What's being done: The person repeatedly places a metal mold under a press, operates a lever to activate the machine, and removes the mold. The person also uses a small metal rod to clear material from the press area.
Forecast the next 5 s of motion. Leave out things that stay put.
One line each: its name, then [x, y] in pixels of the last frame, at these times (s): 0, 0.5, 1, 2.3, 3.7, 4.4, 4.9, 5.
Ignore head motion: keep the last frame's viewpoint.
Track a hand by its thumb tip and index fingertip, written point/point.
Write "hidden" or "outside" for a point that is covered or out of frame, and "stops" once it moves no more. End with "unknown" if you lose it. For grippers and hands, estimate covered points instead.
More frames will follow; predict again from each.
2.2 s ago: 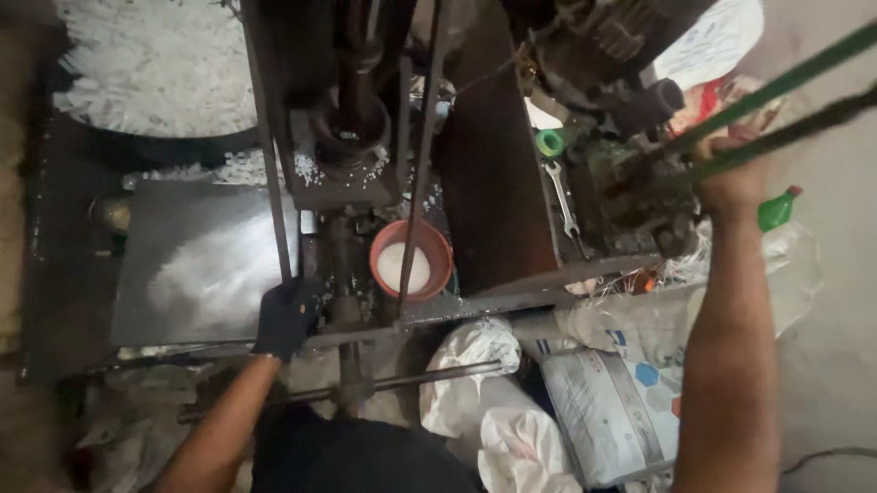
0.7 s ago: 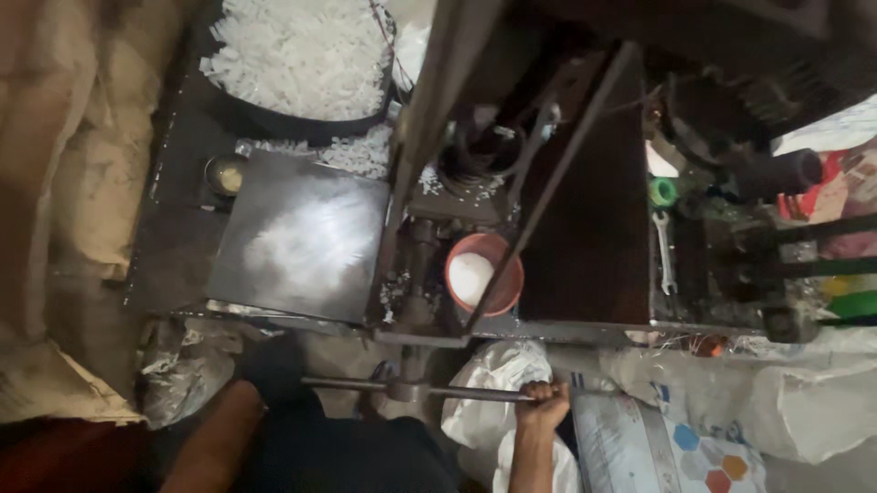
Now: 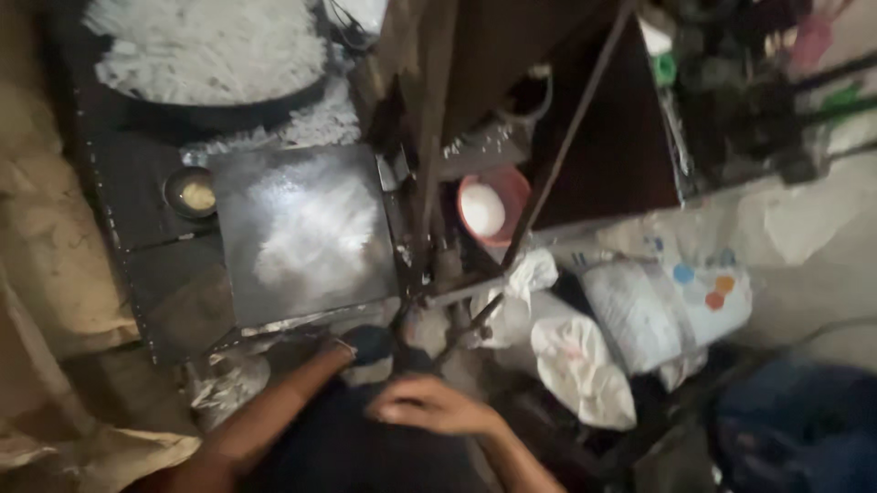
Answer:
metal T-bar screw handle: [438, 360] [455, 334] [472, 339] stops
steel mold block with pins: hidden hidden hidden [310, 239] [315, 241] [312, 252] [343, 246] [358, 241]
left hand: [390, 348]/[384, 346] [307, 291]/[317, 294] [395, 201]/[383, 194] [259, 283]/[263, 280] [407, 188]/[404, 178] [327, 265]/[304, 226] [356, 260]/[356, 214] [361, 272]/[349, 214]
right hand: [396, 417]/[387, 414] [328, 359]/[328, 358] [448, 180]/[443, 179] [300, 278]/[343, 212] [461, 249]/[464, 243] stops

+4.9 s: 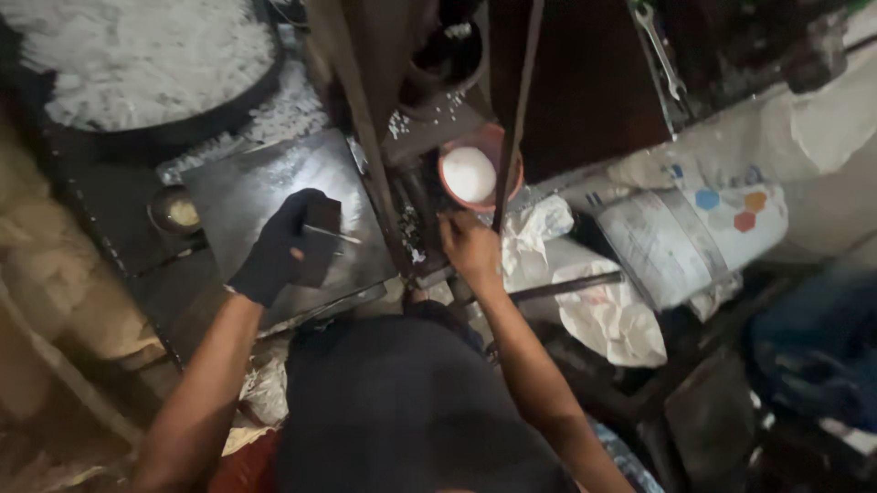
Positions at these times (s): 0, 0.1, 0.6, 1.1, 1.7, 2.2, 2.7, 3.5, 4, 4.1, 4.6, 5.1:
steel mold block with pins: [318, 236] [336, 226] [336, 237] [282, 243] [273, 243] [261, 262] [249, 254] [282, 238] [282, 238] [282, 238] [282, 238] [291, 229]
flat steel mold plate: [367, 148] [367, 148] [367, 148] [367, 148] [367, 148] hidden hidden hidden hidden hidden [327, 242] [308, 237]
white molded plastic piece: hidden hidden hidden hidden [318, 260] [229, 191] hidden hidden hidden hidden hidden hidden
left hand: [330, 250]/[326, 201] [343, 259]/[321, 201] [334, 260]/[330, 207] [252, 218]/[257, 217] [247, 232]/[249, 222] [279, 286]/[233, 257] [282, 281]/[217, 252] [357, 263]/[342, 249] [371, 168]/[360, 169] [367, 182]/[353, 168] [286, 293]/[275, 279] [300, 264]/[266, 222]
right hand: [443, 218]/[446, 215] [440, 217]/[446, 215] [443, 225]/[445, 217] [313, 257]/[312, 251] [340, 258]/[337, 265] [260, 191]/[257, 193] [245, 213]/[207, 191] [391, 251]/[391, 248] [439, 223]/[442, 218] [434, 226]/[438, 220] [326, 262]/[352, 216] [320, 246]/[332, 222]

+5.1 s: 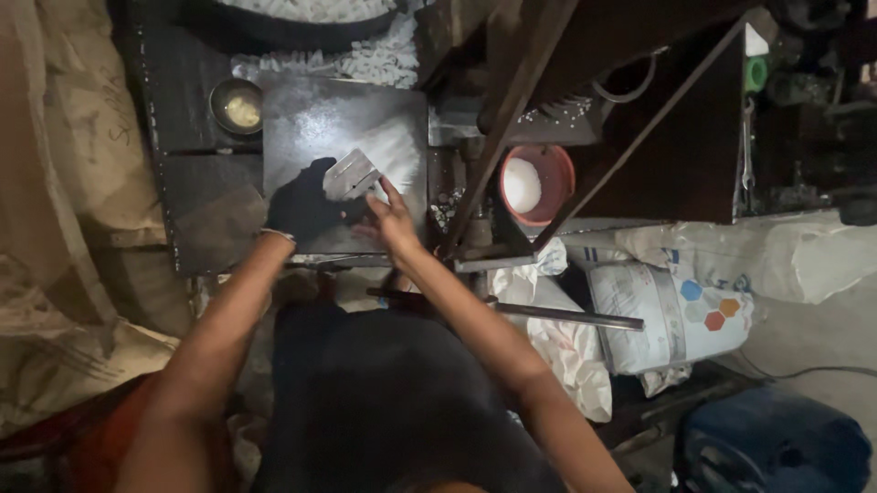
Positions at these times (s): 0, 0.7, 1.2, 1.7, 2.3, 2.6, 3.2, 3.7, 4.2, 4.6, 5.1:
metal T-bar screw handle: [489, 305] [489, 305] [489, 305] [489, 305] [455, 303] [450, 306] [458, 300] stops
steel mold block with pins: [348, 174] [431, 114] [443, 103] [446, 117] [448, 134] stops
flat steel mold plate: [364, 186] [437, 125] [445, 112] hidden hidden hidden hidden hidden hidden hidden hidden
left hand: [353, 209]/[333, 157] [425, 143]/[410, 94] [442, 125]/[427, 104] [440, 139]/[438, 124] [351, 223]/[355, 216] [384, 285]/[395, 277] [411, 294]/[401, 277] [450, 226]/[441, 211] [466, 206]/[465, 204] [453, 201]/[459, 205] [462, 207]/[468, 204]
right hand: [371, 200]/[384, 181] [495, 207]/[498, 201] [495, 202]/[501, 195] [497, 203]/[501, 199] [499, 274]/[506, 270] [463, 275]/[445, 287] [608, 249]/[595, 270] [630, 241]/[620, 243] outside outside outside

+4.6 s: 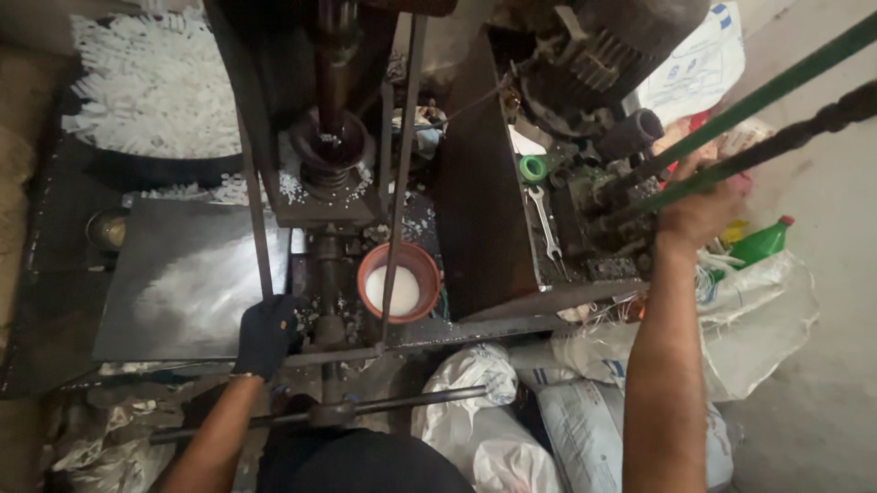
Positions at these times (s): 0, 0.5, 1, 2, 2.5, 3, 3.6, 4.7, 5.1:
black-handled control lever: [685, 226] [690, 225] [692, 228] [714, 292] [719, 303] [723, 292] [730, 250] stops
handful of white plastic pellets: hidden hidden hidden hidden hidden hidden hidden [431, 272] [450, 189]
right hand: [693, 154]/[690, 177] [701, 160]/[709, 158] [703, 154]/[701, 159] [720, 256]/[715, 278] [735, 266]/[723, 280] [744, 260]/[731, 268] [398, 282]/[399, 274] [432, 248]/[432, 261] [462, 156]/[457, 178]

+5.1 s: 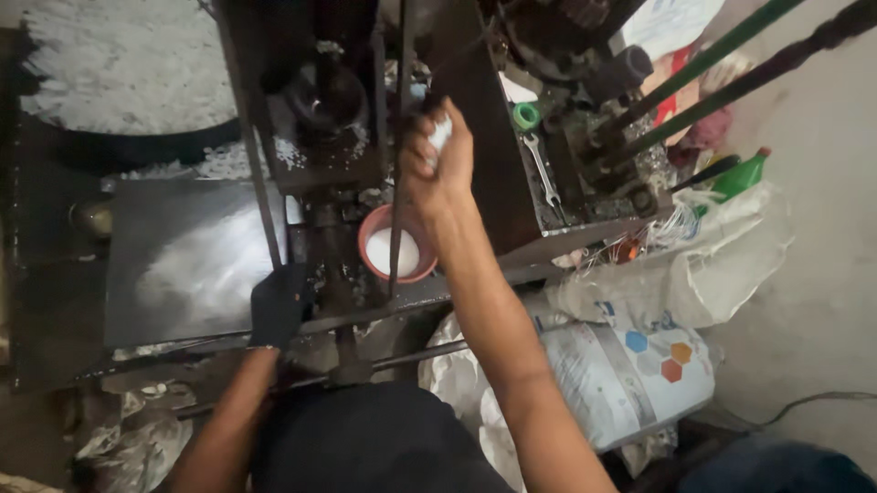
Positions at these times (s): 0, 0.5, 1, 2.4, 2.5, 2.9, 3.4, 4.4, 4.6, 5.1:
handful of white plastic pellets: [438, 136] [387, 64] hidden hidden hidden hidden hidden hidden hidden hidden
left hand: [299, 270]/[308, 279] [303, 278]/[308, 273] [303, 276]/[309, 278] [302, 270]/[308, 272] [301, 272]/[308, 272] [300, 273]/[303, 281] [298, 279]/[303, 278] [268, 380]/[255, 369] [249, 410]/[241, 412] [240, 398]/[232, 394]
right hand: [446, 100]/[444, 122] [411, 32]/[388, 34] [401, 18]/[380, 18] [315, 139]/[327, 109] [339, 148]/[345, 119] [418, 255]/[408, 238] [715, 96]/[731, 91] [602, 252]/[629, 247] [504, 317]/[494, 326] [516, 309]/[507, 328]

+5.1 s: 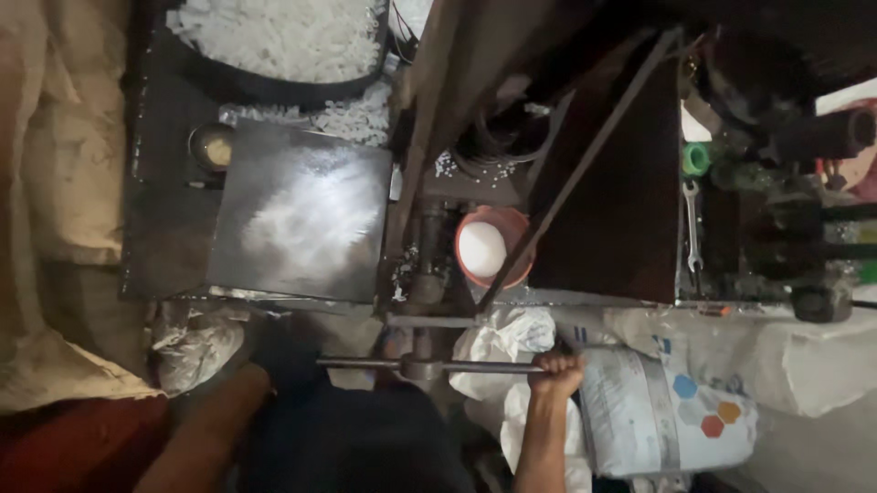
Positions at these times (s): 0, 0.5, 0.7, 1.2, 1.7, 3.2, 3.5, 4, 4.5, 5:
metal T-bar screw handle: [422, 367] [415, 348] [407, 358] stops
steel mold block with pins: [397, 182] [397, 182] [397, 182] hidden hidden [283, 220] [282, 221] [275, 217] [277, 204] [279, 213]
left hand: [311, 361]/[302, 352] [320, 347]/[317, 347] [336, 332]/[332, 344] [283, 259]/[293, 264] [378, 206]/[371, 203] [278, 248]/[254, 207] [280, 249]/[257, 209] [276, 239]/[251, 199] [273, 232]/[248, 202] [227, 261]/[236, 261]
right hand: [584, 348]/[571, 365] [515, 389]/[495, 417] [281, 395]/[270, 390] [283, 329]/[286, 336] [452, 202]/[446, 200] [424, 187]/[426, 191] [418, 188]/[425, 191] [460, 207]/[454, 205] [463, 228]/[457, 228] [258, 240]/[319, 200]

